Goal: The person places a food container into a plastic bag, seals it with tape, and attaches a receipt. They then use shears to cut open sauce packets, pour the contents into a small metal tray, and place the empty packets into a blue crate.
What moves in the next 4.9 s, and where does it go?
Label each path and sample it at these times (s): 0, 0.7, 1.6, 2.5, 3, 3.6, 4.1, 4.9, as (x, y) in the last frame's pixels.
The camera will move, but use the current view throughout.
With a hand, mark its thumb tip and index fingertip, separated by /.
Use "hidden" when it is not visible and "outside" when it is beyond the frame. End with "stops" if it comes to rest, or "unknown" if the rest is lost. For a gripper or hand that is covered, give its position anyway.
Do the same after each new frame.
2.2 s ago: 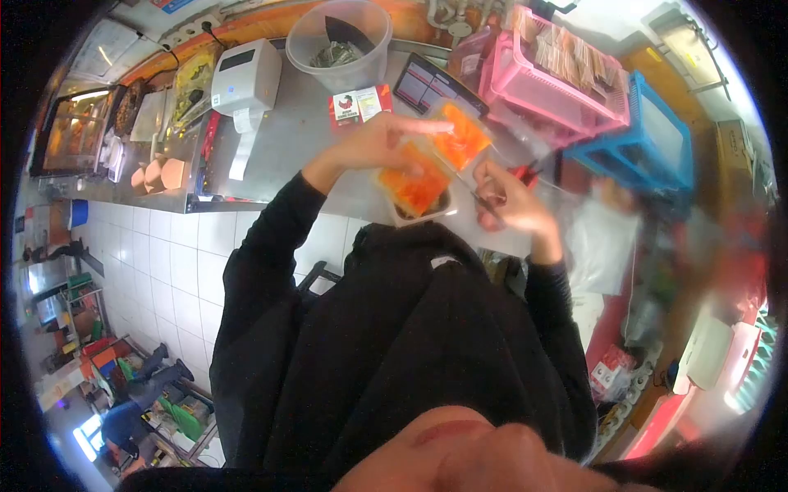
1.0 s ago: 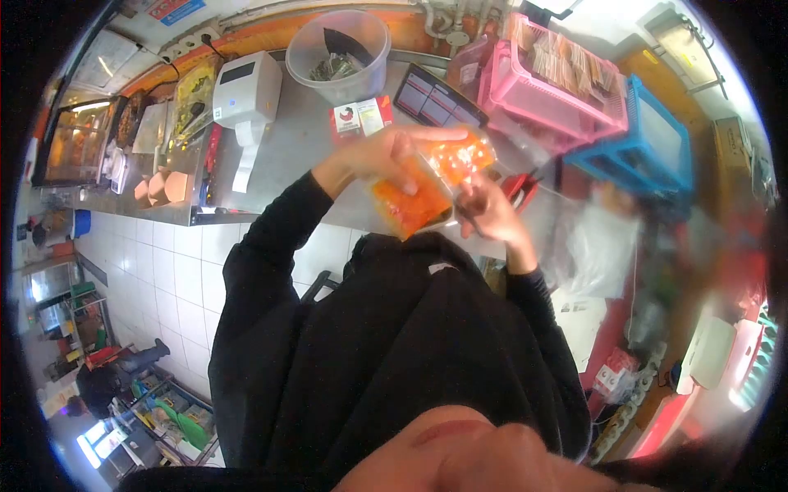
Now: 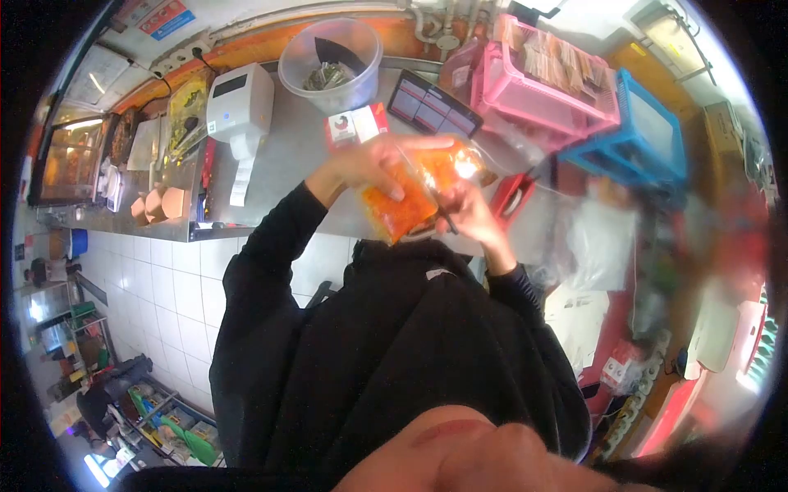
black-handled scissors: (442, 212) (593, 272) (599, 277) (514, 224) (500, 230) (461, 200) (458, 169) (495, 221)
pair of orange sauce packets: (422, 188) (664, 147) (647, 129) hidden hidden hidden hidden hidden
pair of orange sauce packets: hidden (481, 213) hidden (423, 207) (425, 204) (427, 207) (426, 195) (452, 207)
left hand: (404, 203)/(446, 148) (655, 138)/(670, 128) (644, 121)/(650, 105) (422, 204)/(421, 198) (411, 192)/(404, 192) (404, 182)/(400, 188) (415, 206)/(408, 168) (429, 230)/(456, 170)
right hand: (429, 223)/(426, 189) (586, 284)/(596, 280) (592, 286)/(601, 282) (508, 231)/(522, 226) (493, 236)/(507, 230) (452, 208)/(452, 198) (437, 190)/(449, 171) (506, 225)/(508, 219)

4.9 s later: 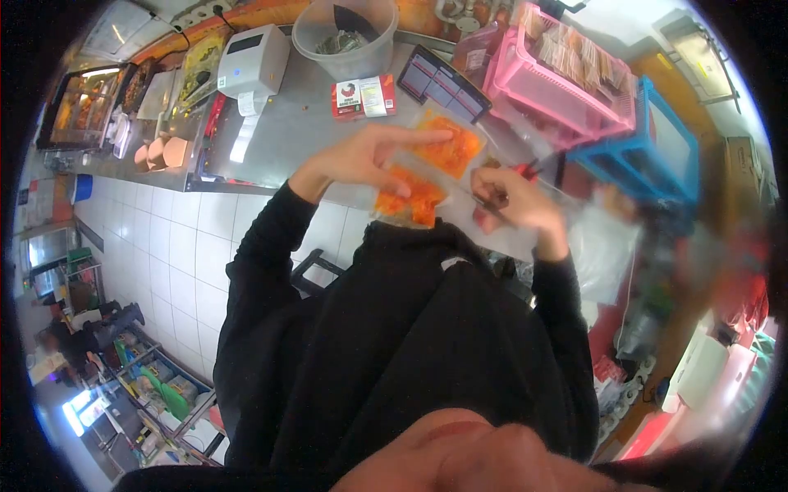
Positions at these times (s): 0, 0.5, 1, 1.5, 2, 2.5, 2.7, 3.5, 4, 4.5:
black-handled scissors: (480, 199) (478, 206) (476, 218) (479, 213) (564, 263) (586, 292) (593, 291) (545, 233) (517, 237) (460, 195)
pair of orange sauce packets: (428, 172) (429, 173) (447, 191) (475, 208) (593, 137) (659, 138) (662, 143) (658, 137) stops
pair of orange sauce packets: hidden hidden hidden hidden (485, 205) (446, 190) (436, 187) (413, 179) stops
left hand: (404, 195)/(442, 138) (406, 196)/(447, 139) (422, 211)/(478, 153) (449, 231)/(514, 185) (565, 150)/(610, 134) (668, 142)/(669, 130) (663, 142)/(656, 123) (419, 180)/(404, 176) (423, 177)/(412, 174) (405, 183)/(418, 158)
right hand: (492, 206)/(494, 199) (483, 220)/(493, 208) (474, 231)/(476, 213) (477, 216)/(472, 173) (552, 277)/(566, 269) (578, 300)/(583, 296) (585, 300)/(591, 296) (536, 250)/(551, 242) (506, 252)/(522, 244) (452, 202)/(457, 195)

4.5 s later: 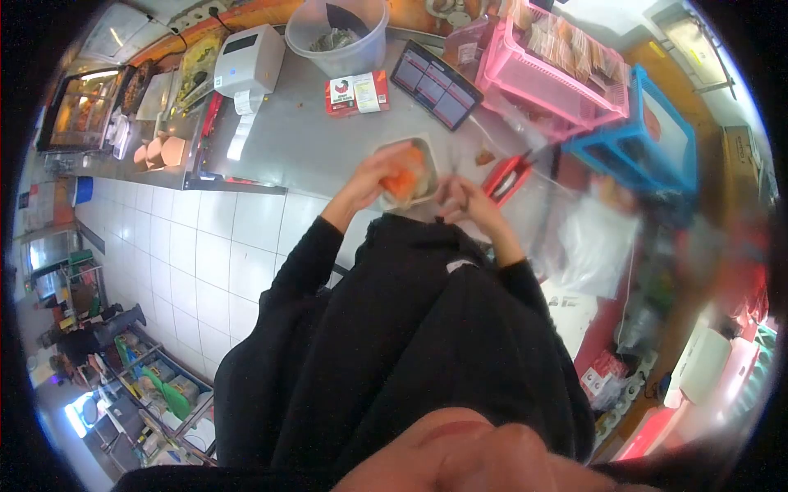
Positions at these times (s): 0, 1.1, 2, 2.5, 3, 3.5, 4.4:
black-handled scissors: (451, 184) (470, 205) (469, 214) (473, 221) (522, 227) (601, 279) (528, 231)
pair of orange sauce packets: (401, 176) (407, 173) (426, 186) (446, 201) (537, 232) (666, 130) (650, 121)
left hand: (396, 174)/(408, 149) (383, 194)/(423, 140) (397, 204)/(447, 154) (420, 215)/(473, 166) (511, 238)/(563, 217) (670, 118)/(673, 113) (402, 186)/(409, 175)
right hand: (443, 192)/(448, 185) (464, 239)/(459, 214) (457, 241)/(450, 211) (457, 237)/(454, 191) (507, 241)/(521, 206) (594, 294)/(585, 274) (515, 246)/(521, 226)

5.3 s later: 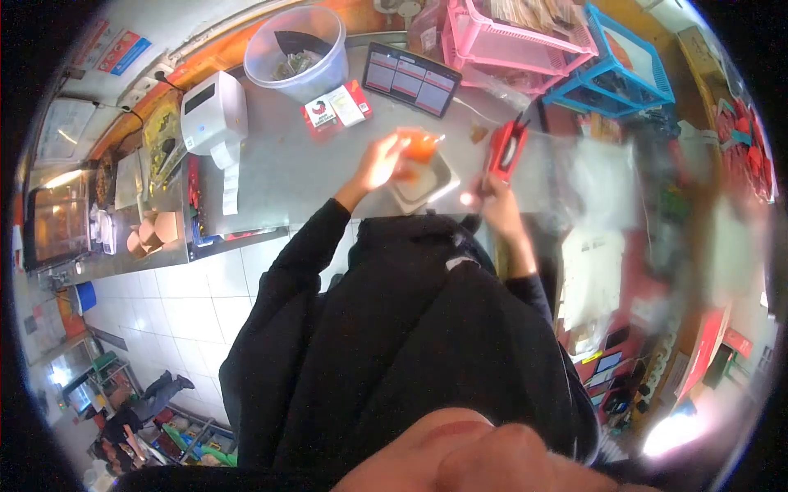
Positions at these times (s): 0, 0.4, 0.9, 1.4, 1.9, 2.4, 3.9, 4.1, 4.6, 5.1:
black-handled scissors: (481, 187) (479, 140) (480, 196) (478, 200) (470, 204) (465, 209) (466, 165) stops
pair of orange sauce packets: (415, 151) (419, 173) (411, 170) (416, 174) (426, 195) (444, 214) (509, 175) (549, 192) (621, 184) (656, 63)
left hand: (407, 146)/(418, 144) (409, 186)/(426, 143) (387, 184)/(431, 132) (390, 185)/(441, 140) (398, 206)/(460, 157) (407, 225)/(478, 185) (495, 188)/(527, 143) (538, 201)/(572, 169) (624, 178)/(651, 141) (569, 126)/(562, 97)
right hand: (463, 199)/(477, 183) (447, 156)/(458, 147) (467, 232)/(489, 197) (467, 235)/(485, 203) (459, 239)/(465, 207) (456, 251)/(461, 154) (519, 169)/(496, 158) (589, 188)/(561, 169) (627, 188)/(613, 176) (656, 63)/(655, 58)

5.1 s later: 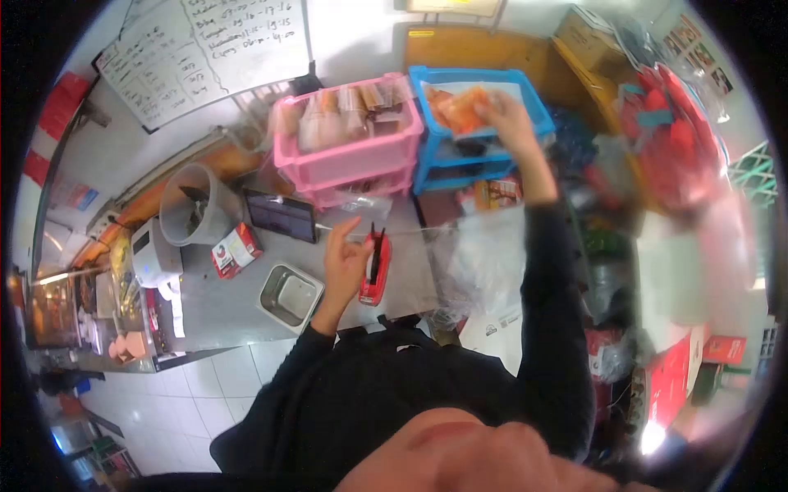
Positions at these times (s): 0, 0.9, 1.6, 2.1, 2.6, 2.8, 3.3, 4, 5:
clear plastic bag with label roll: (516, 413) (516, 413) (516, 413) (516, 413) (516, 413) (516, 413) (516, 413) (516, 413) (528, 479)
left hand: (370, 246)/(355, 219) (375, 394)/(375, 382) (416, 427)/(414, 411) (432, 440)/(430, 426) (427, 447)/(426, 433) (432, 449)/(432, 436) (414, 453)/(410, 443) (406, 451)/(401, 441) (491, 474)/(509, 466)
right hand: (478, 105)/(482, 97) (407, 415)/(406, 407) (452, 463)/(456, 462) outside outside outside/(525, 485) (503, 489)/(513, 477) (497, 451)/(510, 439) outside/(540, 488)

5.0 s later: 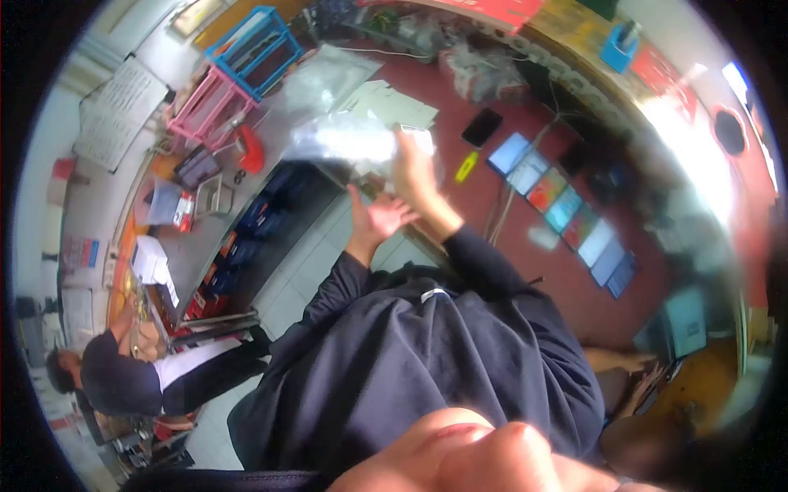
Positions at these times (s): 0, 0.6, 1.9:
clear plastic bag with label roll: (367, 140) (375, 211) (418, 177)
left hand: (354, 184)/(397, 181) (328, 199)/(377, 172) (368, 279)/(364, 276)
right hand: (400, 158)/(393, 138) (376, 258)/(352, 252) (493, 198)/(503, 181)

